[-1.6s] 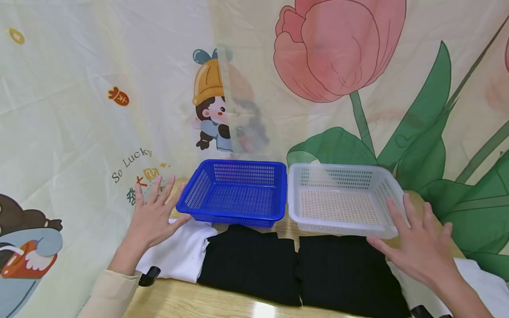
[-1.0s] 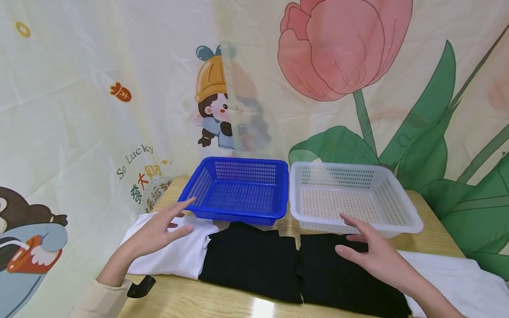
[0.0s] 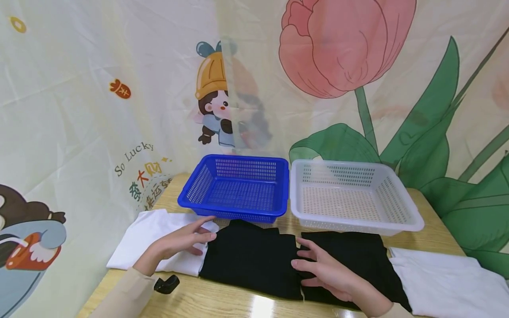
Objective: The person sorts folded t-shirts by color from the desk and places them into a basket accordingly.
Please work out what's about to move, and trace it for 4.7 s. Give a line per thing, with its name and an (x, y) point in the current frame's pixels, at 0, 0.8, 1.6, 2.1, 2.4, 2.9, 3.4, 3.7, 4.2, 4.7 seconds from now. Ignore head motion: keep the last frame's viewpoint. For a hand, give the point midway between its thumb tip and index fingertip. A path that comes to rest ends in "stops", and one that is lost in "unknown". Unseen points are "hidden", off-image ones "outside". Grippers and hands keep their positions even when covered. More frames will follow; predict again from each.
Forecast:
folded black t-shirt: (251, 260) (249, 257) (245, 253) (228, 215) (227, 187) (229, 184) (234, 187) (236, 189) stops
left hand: (212, 226) (222, 240) (219, 237) (199, 202) (200, 177) (208, 175) (214, 181) (215, 184) (215, 186) (224, 178)
right hand: (294, 251) (282, 250) (271, 246) (257, 208) (253, 181) (251, 179) (254, 184) (255, 187) (254, 189) (277, 183)

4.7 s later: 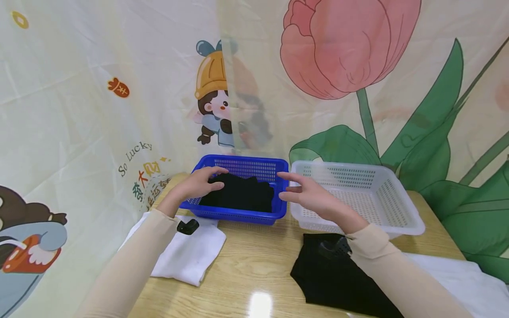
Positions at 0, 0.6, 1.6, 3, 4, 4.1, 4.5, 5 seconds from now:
folded black t-shirt: (350, 274) (350, 274) (350, 274) (323, 269) (280, 263) (274, 261) (255, 223) (242, 188)
left hand: (223, 179) (256, 205) (303, 249) (293, 250) (250, 237) (244, 234) (226, 202) (217, 171)
right hand: (277, 185) (361, 214) (385, 255) (346, 257) (305, 252) (300, 249) (284, 216) (265, 180)

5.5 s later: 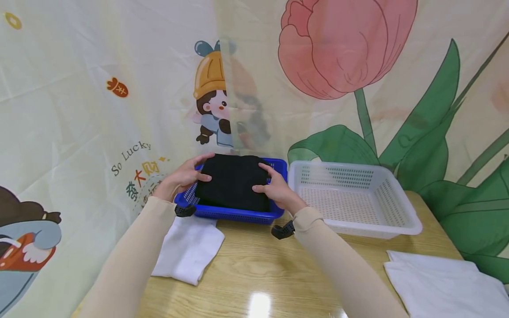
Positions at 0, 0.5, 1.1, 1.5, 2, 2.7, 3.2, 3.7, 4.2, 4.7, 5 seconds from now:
folded white t-shirt: (177, 247) (177, 247) (177, 247) (177, 247) (177, 247) (177, 247) (177, 247) (167, 244) (166, 244) (170, 247) (174, 250)
left hand: (210, 167) (213, 175) (214, 183) (205, 175) (166, 190) (141, 223) (136, 228) (137, 232) (137, 234) (144, 241) (148, 244)
right hand: (253, 175) (252, 181) (253, 189) (253, 184) (263, 212) (239, 241) (224, 242) (210, 241) stops

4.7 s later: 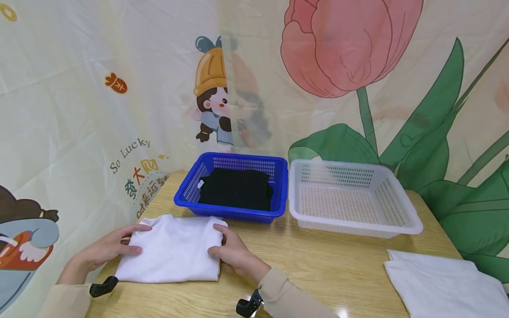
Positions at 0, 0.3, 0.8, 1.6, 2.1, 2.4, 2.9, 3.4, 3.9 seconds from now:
folded white t-shirt: (173, 249) (175, 251) (196, 253) (260, 228) (323, 193) (346, 188) (351, 193) (350, 198) (344, 202)
left hand: (143, 240) (147, 242) (167, 244) (221, 213) (287, 179) (311, 176) (321, 183) (322, 189) (318, 192)
right hand: (208, 241) (209, 241) (228, 239) (301, 217) (356, 184) (376, 179) (377, 186) (370, 190) (368, 195)

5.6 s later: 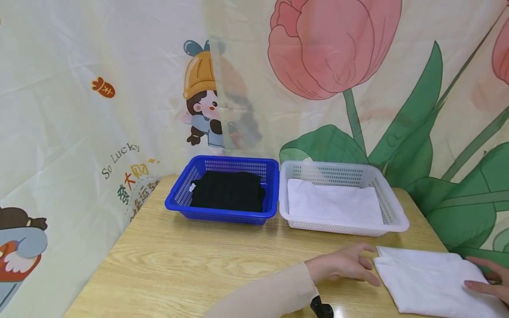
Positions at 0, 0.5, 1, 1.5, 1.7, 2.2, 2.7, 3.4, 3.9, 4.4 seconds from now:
folded white t-shirt: (434, 283) (416, 276) (403, 273) (394, 274) (391, 271) (381, 240) (355, 200) (340, 197) (336, 201) (334, 204)
left hand: (378, 269) (372, 262) (367, 264) (358, 262) (354, 256) (340, 225) (323, 189) (311, 191) (310, 197) (305, 201)

